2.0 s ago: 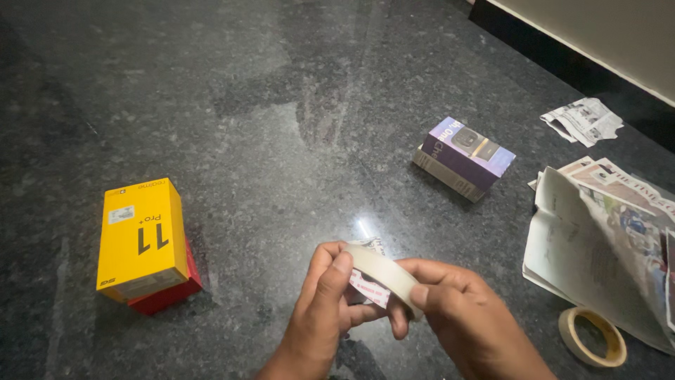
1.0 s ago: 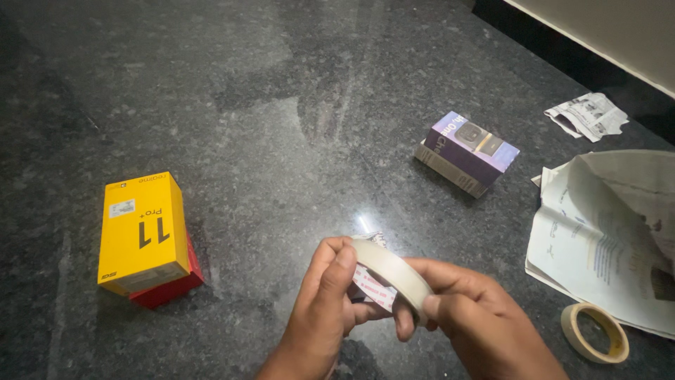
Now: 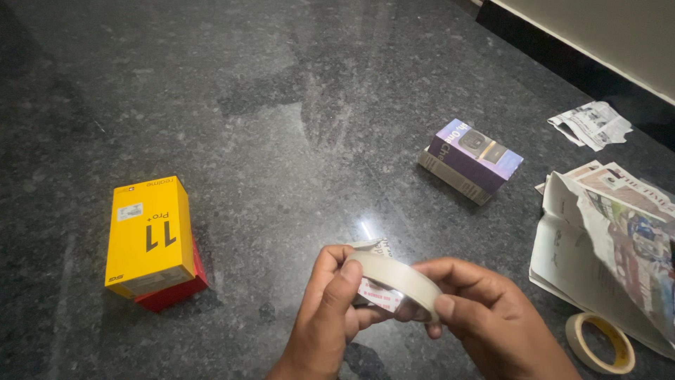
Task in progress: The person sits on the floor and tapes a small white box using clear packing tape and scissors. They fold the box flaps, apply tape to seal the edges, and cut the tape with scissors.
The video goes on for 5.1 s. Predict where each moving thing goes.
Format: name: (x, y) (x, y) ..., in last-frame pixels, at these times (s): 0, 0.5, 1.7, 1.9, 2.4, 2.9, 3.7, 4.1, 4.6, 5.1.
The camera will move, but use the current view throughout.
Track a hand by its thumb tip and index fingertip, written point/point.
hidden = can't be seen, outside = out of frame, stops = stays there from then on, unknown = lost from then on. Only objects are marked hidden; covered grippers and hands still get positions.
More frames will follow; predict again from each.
clear tape roll: (392, 285) (391, 284) (392, 309) (394, 310) (379, 296) (391, 312) (390, 314) (383, 306) (385, 297) (397, 298)
left hand: (348, 263)/(370, 253) (352, 260)/(367, 247) (417, 317)/(411, 288) (418, 318)/(410, 288) (364, 282)/(379, 264) (391, 301)/(394, 280) (393, 301)/(393, 281) (389, 304)/(392, 280) (398, 315)/(386, 280) (400, 313)/(386, 286)
right hand: (439, 298)/(411, 282) (428, 296)/(408, 279) (427, 299)/(391, 311) (429, 307)/(386, 305) (416, 330)/(412, 277) (395, 342)/(403, 307) (401, 343)/(416, 312) (401, 335)/(420, 323) (416, 321)/(440, 291) (422, 310)/(459, 275)

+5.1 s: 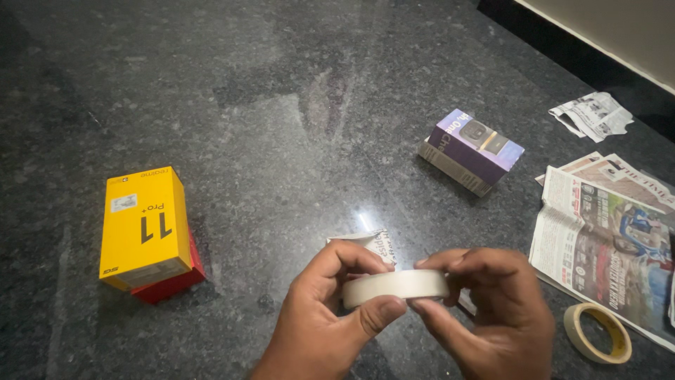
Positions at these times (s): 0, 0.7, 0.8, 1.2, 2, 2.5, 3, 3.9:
clear tape roll: (395, 287) (403, 291) (407, 284) (406, 287) (424, 316) (431, 332) (430, 355) (445, 379)
left hand: (398, 302)/(384, 276) (404, 316)/(397, 278) (406, 305)/(405, 268) (399, 308)/(394, 300) (421, 329)/(416, 294) (416, 332)/(415, 315) (393, 346)/(396, 327) outside/(424, 359)
right hand: (420, 300)/(457, 265) (430, 290)/(438, 269) (425, 290)/(438, 270) (427, 291)/(446, 275) (433, 285)/(441, 270) (420, 293)/(410, 281) (403, 309)/(390, 308) (399, 343)/(410, 361)

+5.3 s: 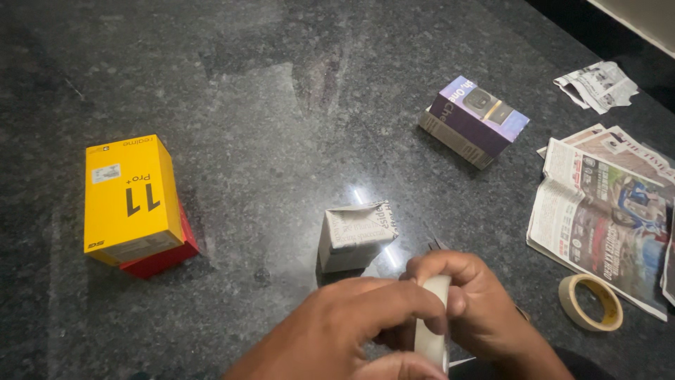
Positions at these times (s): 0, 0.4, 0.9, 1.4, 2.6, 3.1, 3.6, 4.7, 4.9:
clear tape roll: (432, 325) (430, 321) (441, 325) (449, 336) (428, 367) (440, 366) (446, 350) (446, 364) (448, 365)
left hand: (439, 374)/(431, 337) (442, 370)/(436, 329) outside/(418, 357) (448, 368)/(424, 344) (392, 346)/(399, 328) (415, 344)/(417, 311) (418, 351)/(425, 295) outside/(434, 344) outside/(434, 346)
right hand: (459, 296)/(418, 288) (455, 289)/(413, 281) (422, 279)/(420, 284) (461, 293)/(416, 291) (388, 311)/(388, 312) (394, 302)/(391, 302) (400, 288)/(387, 297) (401, 322)/(408, 315) (399, 312)/(401, 312)

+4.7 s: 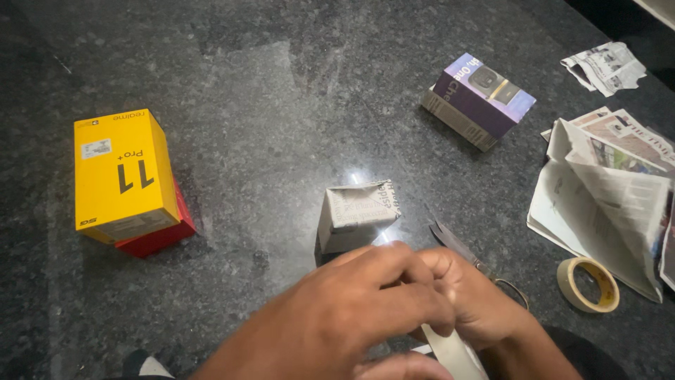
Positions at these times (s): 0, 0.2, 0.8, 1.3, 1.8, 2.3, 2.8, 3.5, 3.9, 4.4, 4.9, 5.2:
clear tape roll: (455, 351) (456, 353) (461, 343) (458, 347) (455, 351) (440, 350) (452, 352) (457, 340) (459, 309) (458, 282) (453, 275) (451, 275)
left hand: (441, 377)/(445, 332) (441, 376)/(446, 334) (459, 362)/(432, 321) (449, 363)/(448, 324) (434, 336)/(445, 316) (407, 328)/(405, 319) (420, 335)/(431, 298) (426, 330)/(428, 302) (431, 336)/(419, 310) (399, 332)/(397, 304) (406, 320)/(363, 298) (391, 302)/(365, 288)
right hand: (406, 308)/(413, 302) (404, 298)/(406, 298) (420, 263)/(394, 283) (402, 282)/(398, 292) (399, 285)/(403, 291) (418, 279)/(389, 280) (411, 269)/(391, 281) (422, 260)/(391, 267) (419, 253)/(406, 261) (461, 217)/(416, 240) (465, 210)/(414, 233) (465, 212)/(415, 236)

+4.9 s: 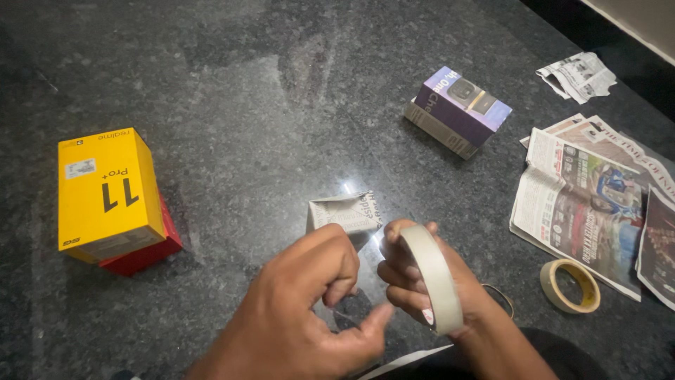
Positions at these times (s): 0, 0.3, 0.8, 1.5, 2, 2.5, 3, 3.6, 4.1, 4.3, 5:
clear tape roll: (430, 279) (428, 279) (430, 274) (446, 297) (408, 289) (393, 275) (400, 274) (400, 274) (400, 275) (403, 273) (397, 277)
left hand: (382, 323)/(340, 303) (367, 307)/(341, 294) (386, 310)/(361, 300) (377, 281)/(364, 283) (375, 285)/(373, 271) (363, 262)/(336, 264) (331, 255)/(374, 222) (337, 260)/(363, 238) (351, 260)/(358, 252) (341, 258)/(363, 238) (371, 288)/(366, 232)
right hand: (439, 216)/(392, 240) (439, 218)/(393, 243) (440, 214)/(394, 235) (451, 236)/(404, 256) (408, 232)/(372, 255) (382, 246)/(361, 261) (386, 244)/(361, 259) (389, 242)/(365, 261) (388, 242)/(363, 262) (389, 243)/(366, 257) (383, 253)/(356, 262)

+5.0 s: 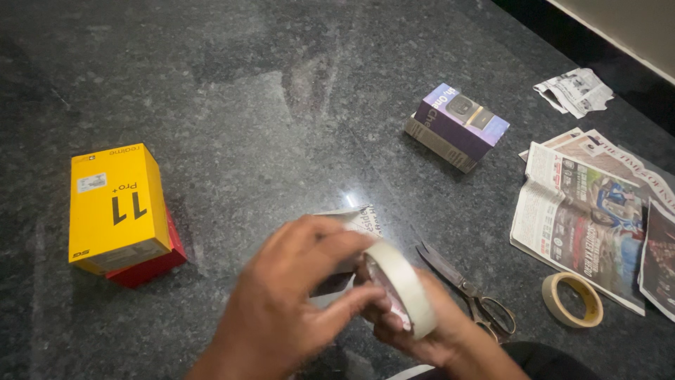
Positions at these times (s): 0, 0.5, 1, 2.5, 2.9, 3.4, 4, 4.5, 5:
clear tape roll: (399, 288) (364, 262) (378, 277) (385, 244) (391, 245) (389, 251) (379, 252) (390, 252) (374, 261)
left hand: (373, 299)/(368, 244) (362, 286)/(366, 244) (373, 291)/(397, 257) (358, 259)/(355, 246) (367, 266)/(359, 255) (366, 267)/(360, 259) (365, 275)/(360, 245) (354, 264)/(348, 251) (366, 264)/(345, 254)
right hand: (386, 264)/(360, 273) (425, 258)/(394, 249) (392, 282)/(381, 277) (371, 286)/(376, 266) (367, 288)/(375, 268) (368, 290)/(377, 270) (381, 286)/(376, 269) (372, 293)/(378, 269) (384, 299)/(383, 279)

